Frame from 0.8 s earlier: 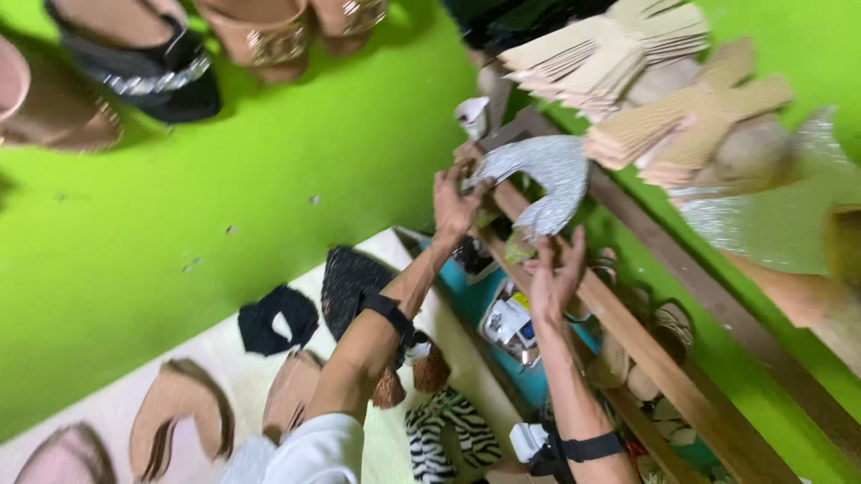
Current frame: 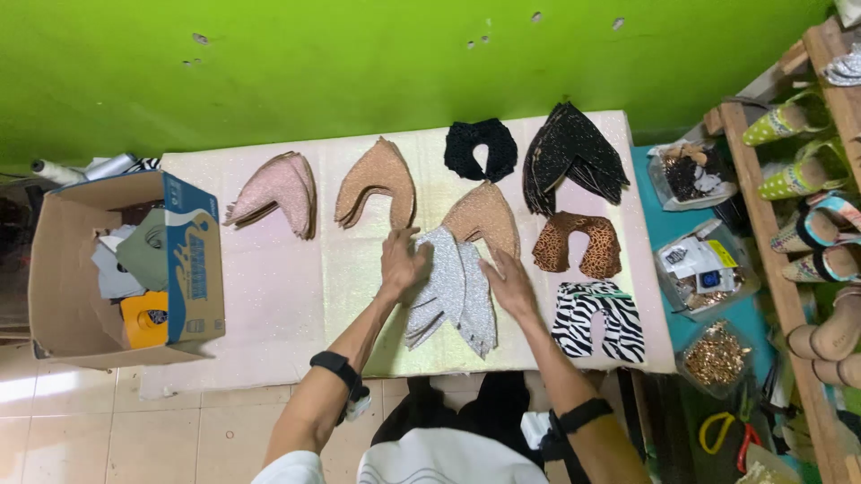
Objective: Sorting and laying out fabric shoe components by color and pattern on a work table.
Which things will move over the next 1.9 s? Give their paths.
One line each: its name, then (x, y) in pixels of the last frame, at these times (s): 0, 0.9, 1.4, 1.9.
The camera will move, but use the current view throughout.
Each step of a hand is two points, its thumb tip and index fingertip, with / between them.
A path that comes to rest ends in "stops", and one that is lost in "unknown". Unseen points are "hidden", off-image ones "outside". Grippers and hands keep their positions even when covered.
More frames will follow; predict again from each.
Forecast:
stack of pointed silver glitter shoe uppers: (449, 286) (438, 286) stops
left hand: (429, 247)/(419, 230) (404, 270)/(415, 259) (422, 306)/(391, 271) (434, 330)/(400, 280)
right hand: (483, 265)/(499, 253) (450, 301)/(474, 266) (434, 332)/(468, 277) (447, 345)/(458, 291)

